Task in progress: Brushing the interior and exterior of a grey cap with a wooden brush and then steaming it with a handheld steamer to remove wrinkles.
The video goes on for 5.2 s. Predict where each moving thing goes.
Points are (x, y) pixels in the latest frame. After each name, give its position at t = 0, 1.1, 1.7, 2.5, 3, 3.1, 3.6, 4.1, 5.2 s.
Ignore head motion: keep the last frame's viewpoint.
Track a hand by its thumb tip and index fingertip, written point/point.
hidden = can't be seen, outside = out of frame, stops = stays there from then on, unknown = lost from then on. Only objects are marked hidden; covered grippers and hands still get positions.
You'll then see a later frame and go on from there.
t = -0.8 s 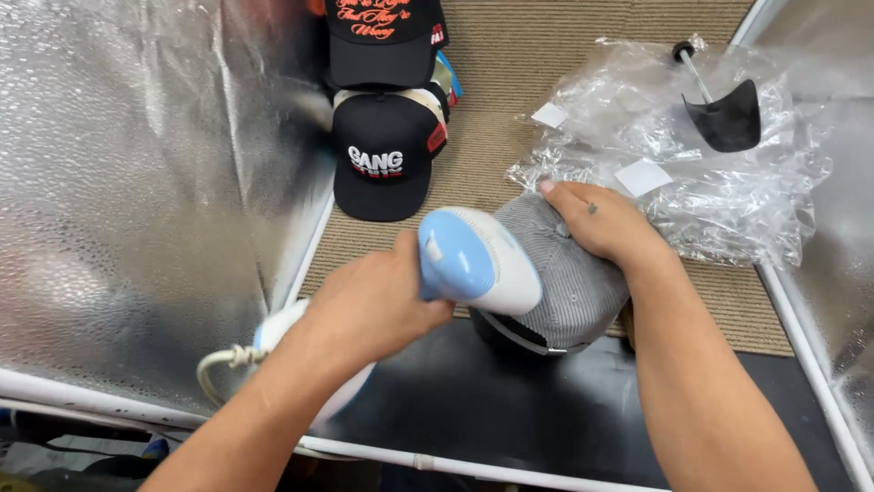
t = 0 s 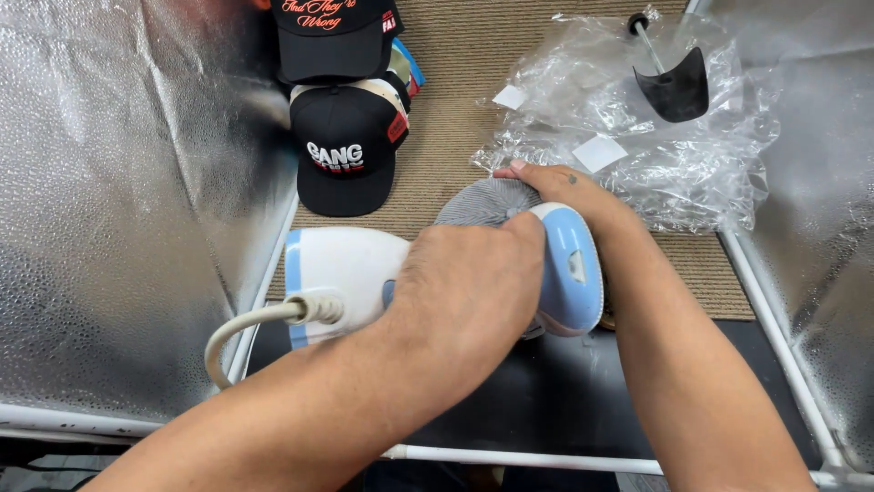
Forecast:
white and blue handheld steamer: (437, 280) (341, 280) (332, 276) (361, 333) (369, 362) (358, 342) (359, 263) (362, 208) (350, 247)
left hand: (502, 265)/(507, 249) (416, 283)/(413, 242) (393, 272)/(367, 221) (389, 281)/(390, 294) (398, 318)/(396, 323) (391, 306)/(392, 308) (395, 247)/(391, 244) (394, 215)/(380, 218) (374, 263)/(368, 258)
right hand: (514, 161)/(495, 174) (513, 160)/(494, 177) (501, 162)/(491, 178) (488, 176)/(483, 180) (487, 175)/(495, 178) (484, 175)/(493, 181) (476, 173)/(491, 180) (485, 176)/(499, 174) (486, 162)/(491, 171)

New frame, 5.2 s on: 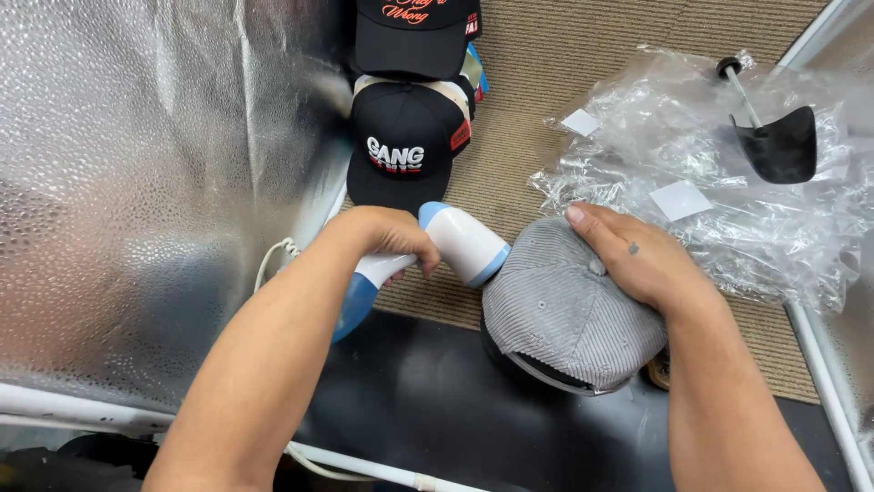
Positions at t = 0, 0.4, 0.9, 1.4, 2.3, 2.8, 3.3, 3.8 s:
white and blue handheld steamer: (403, 260) (405, 274) (374, 352) (384, 340) (405, 259) (360, 306) (397, 274) (399, 227)
left hand: (427, 281)/(418, 273) (448, 282)/(428, 262) (432, 335)/(411, 321) (441, 319)/(420, 307) (436, 267)/(424, 252) (417, 304)/(384, 259) (451, 278)/(423, 231) (450, 229)/(454, 205)
right hand: (576, 200)/(568, 205) (576, 204)/(569, 208) (573, 199)/(570, 203) (576, 201)/(571, 207) (581, 202)/(573, 211) (588, 201)/(580, 210) (593, 195)/(587, 215) (598, 204)/(581, 216)

